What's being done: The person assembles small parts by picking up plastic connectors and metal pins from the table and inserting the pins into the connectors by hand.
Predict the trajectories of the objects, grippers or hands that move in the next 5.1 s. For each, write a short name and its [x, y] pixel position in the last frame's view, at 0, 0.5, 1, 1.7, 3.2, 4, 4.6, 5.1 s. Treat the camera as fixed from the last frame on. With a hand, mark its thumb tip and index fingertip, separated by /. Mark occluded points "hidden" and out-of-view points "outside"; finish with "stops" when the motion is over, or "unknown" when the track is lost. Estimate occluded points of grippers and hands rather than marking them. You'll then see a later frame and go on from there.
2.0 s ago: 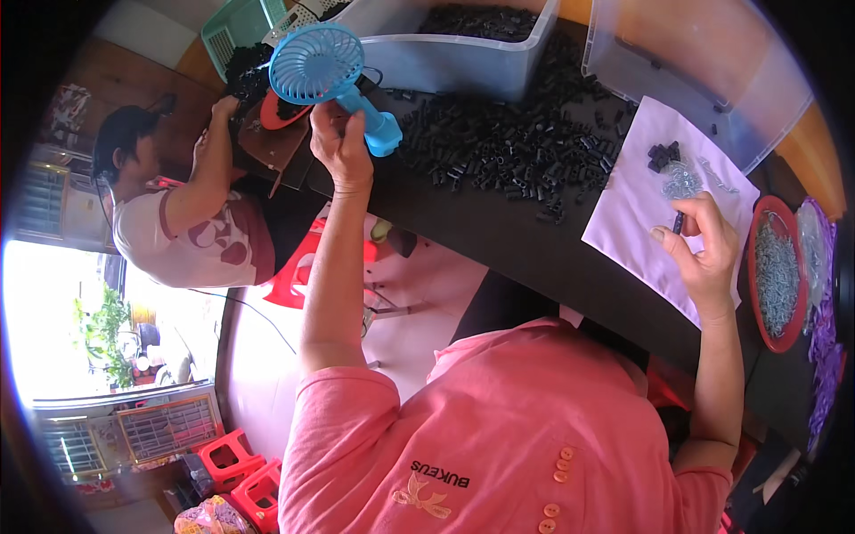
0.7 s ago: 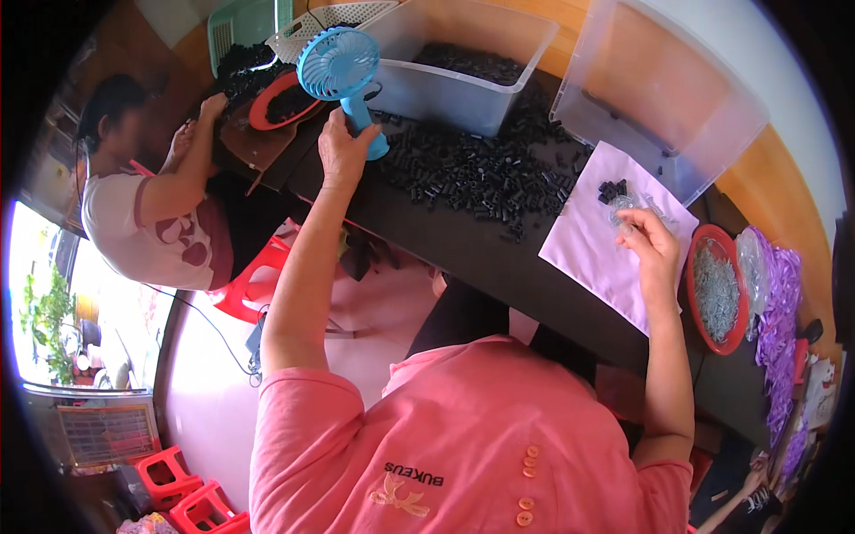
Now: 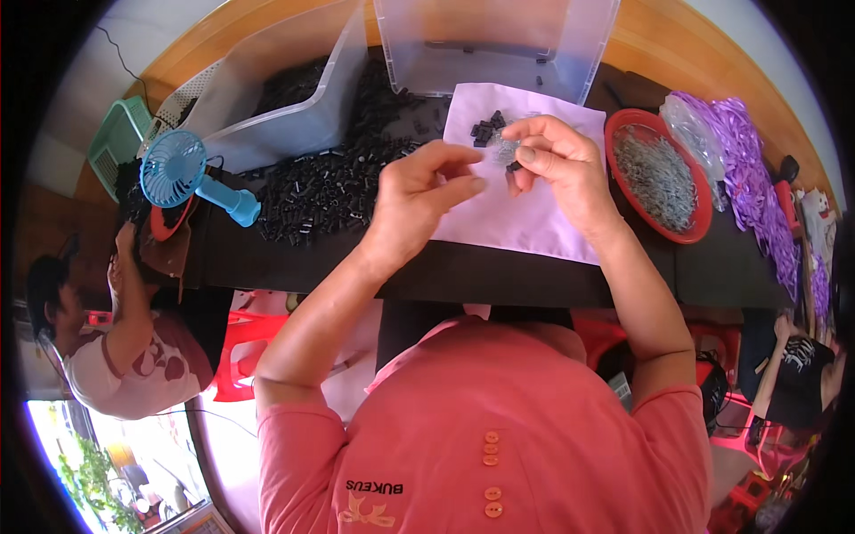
small black plastic connector: hidden hidden hidden hidden [507, 161] [522, 170] hidden hidden
left hand: [478, 185]/[477, 164] [508, 176]/[504, 167] [497, 163]/[500, 163] [402, 85]/[399, 79] [504, 170]/[505, 159] [517, 176]/[520, 176] [535, 209]/[534, 202] [538, 208]/[535, 202]
right hand: [520, 150]/[508, 141] [518, 155]/[513, 142] [512, 174]/[507, 151] [553, 128]/[557, 118] [524, 155]/[523, 144] [530, 162]/[526, 154] [434, 134]/[428, 128] [436, 128]/[432, 121]

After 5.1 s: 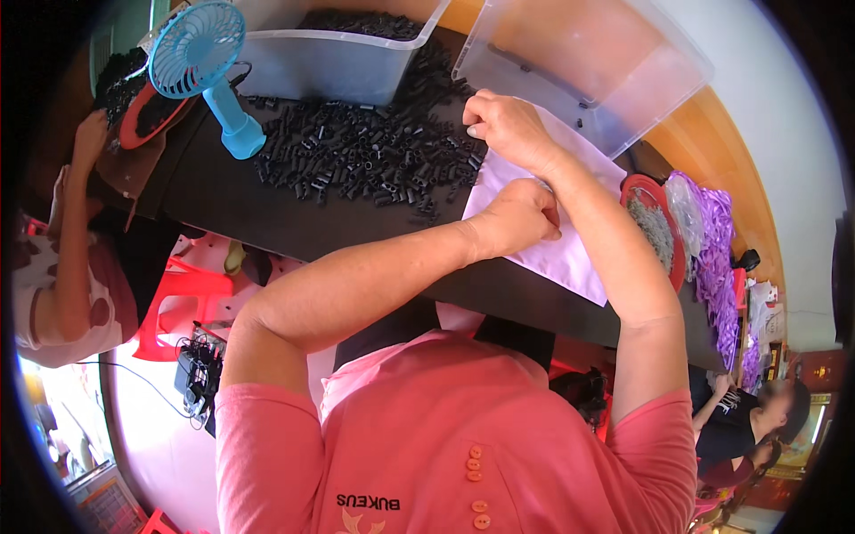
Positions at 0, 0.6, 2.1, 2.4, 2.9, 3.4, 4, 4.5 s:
left hand: [554, 236]/[552, 229] [551, 229]/[548, 224] [554, 234]/[553, 225] [550, 198]/[553, 194] [546, 185]/[545, 184] [547, 195]/[545, 191] [538, 198]/[533, 190] [536, 180]/[535, 179]
right hand: [476, 127]/[475, 119] [488, 115]/[490, 107] [467, 139]/[464, 132] [556, 140]/[550, 135] [560, 172]/[555, 169] [556, 181]/[557, 177] [554, 185]/[559, 182] [547, 189]/[552, 171]

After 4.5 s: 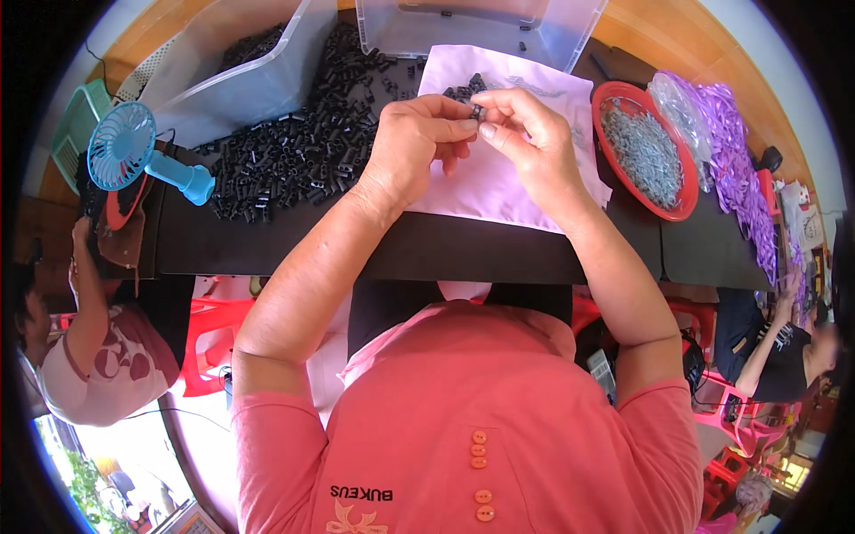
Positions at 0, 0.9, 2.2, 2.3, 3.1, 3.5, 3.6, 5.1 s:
small black plastic connector: [477, 115] [502, 131] hidden hidden hidden hidden hidden hidden
small black plastic connector: hidden hidden [475, 86] [476, 87] [473, 100] [478, 99] [479, 100] [489, 101]
left hand: [470, 123]/[473, 121] [493, 120]/[494, 135] [468, 86]/[465, 76] [468, 86]/[465, 76] [460, 93]/[469, 96] [465, 96]/[476, 96] [466, 94]/[477, 97] [478, 100]/[485, 98]
right hand: [486, 128]/[484, 107] [484, 141]/[504, 124] [513, 115]/[503, 113] [514, 113]/[504, 111] [494, 113]/[496, 100] [489, 107]/[498, 99] [489, 107]/[498, 99] [496, 91]/[492, 85]

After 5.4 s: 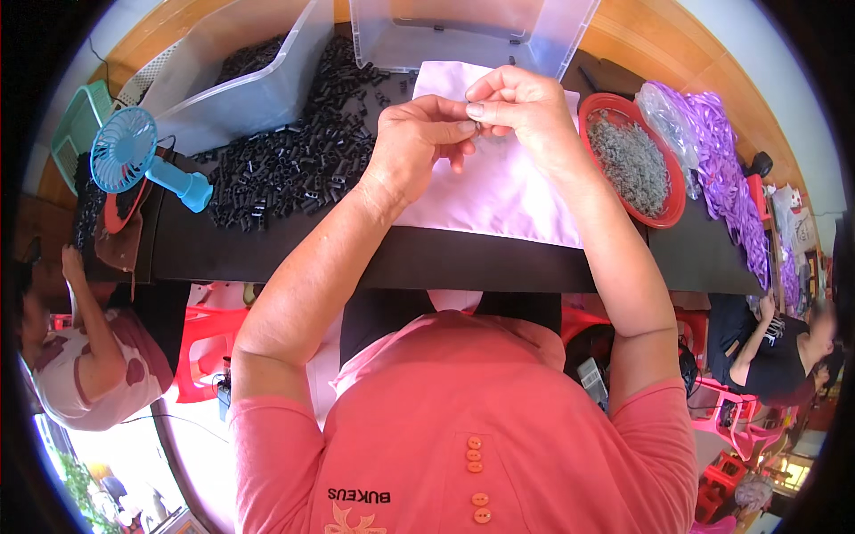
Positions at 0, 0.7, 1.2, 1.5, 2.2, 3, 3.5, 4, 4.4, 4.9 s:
left hand: [467, 121]/[473, 117] [476, 123]/[482, 125] [504, 159]/[499, 157] [515, 188]/[517, 178] [512, 188]/[518, 178] [470, 118]/[472, 116] [471, 123]/[472, 121] [476, 128]/[477, 125] [476, 129]/[477, 127] [474, 132]/[471, 130]
right hand: [473, 105]/[471, 99] [488, 138]/[483, 119] [441, 83]/[434, 78] [395, 103]/[403, 94] [404, 103]/[407, 96] [494, 109]/[484, 101] [489, 116]/[481, 106] [489, 112]/[478, 103] [489, 118]/[483, 109] [489, 117]/[479, 111]

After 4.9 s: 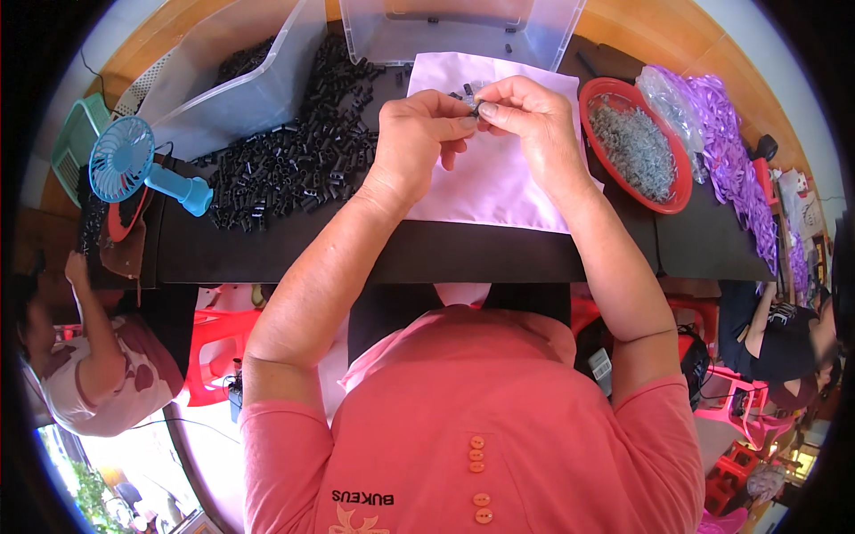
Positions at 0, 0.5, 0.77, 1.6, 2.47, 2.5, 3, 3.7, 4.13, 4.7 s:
small black plastic connector: [474, 115] [476, 118] [478, 114] [472, 121] [483, 121] [479, 120] [224, 23] hidden hidden hidden
left hand: [472, 121]/[470, 119] [469, 117]/[472, 117] [471, 115]/[473, 115] [465, 118]/[469, 123] [467, 103]/[479, 120] [466, 104]/[477, 119] [228, 16]/[230, 16] [505, 123]/[500, 134] [471, 114]/[473, 119] [476, 126]/[474, 126]
right hand: [487, 105]/[476, 100] [482, 108]/[478, 104] [484, 109]/[478, 102] [479, 119]/[482, 111] [470, 128]/[492, 115] [468, 126]/[488, 113] [578, 109]/[576, 105] [515, 135]/[518, 130] [494, 110]/[494, 102] [485, 115]/[486, 131]

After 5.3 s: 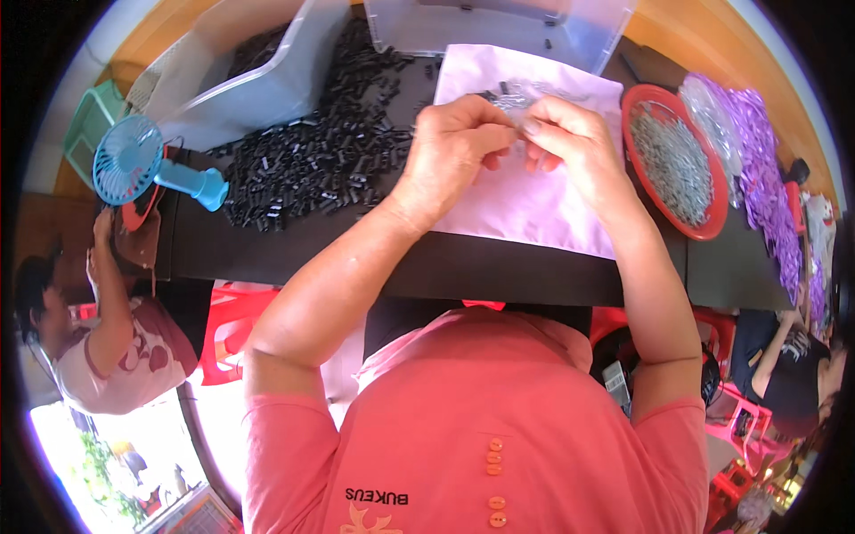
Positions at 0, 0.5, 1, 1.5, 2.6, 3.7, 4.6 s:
left hand: [508, 132]/[509, 134] [512, 137]/[508, 131] [503, 135]/[500, 128] [497, 129]/[503, 139] [519, 143]/[512, 136] [482, 79]/[484, 78] [516, 127]/[508, 119]
right hand: [528, 124]/[523, 136] [529, 120]/[520, 134] [527, 122]/[516, 133] [520, 135]/[521, 130] [530, 130]/[530, 142] [561, 104]/[549, 109] [550, 108]/[547, 116]

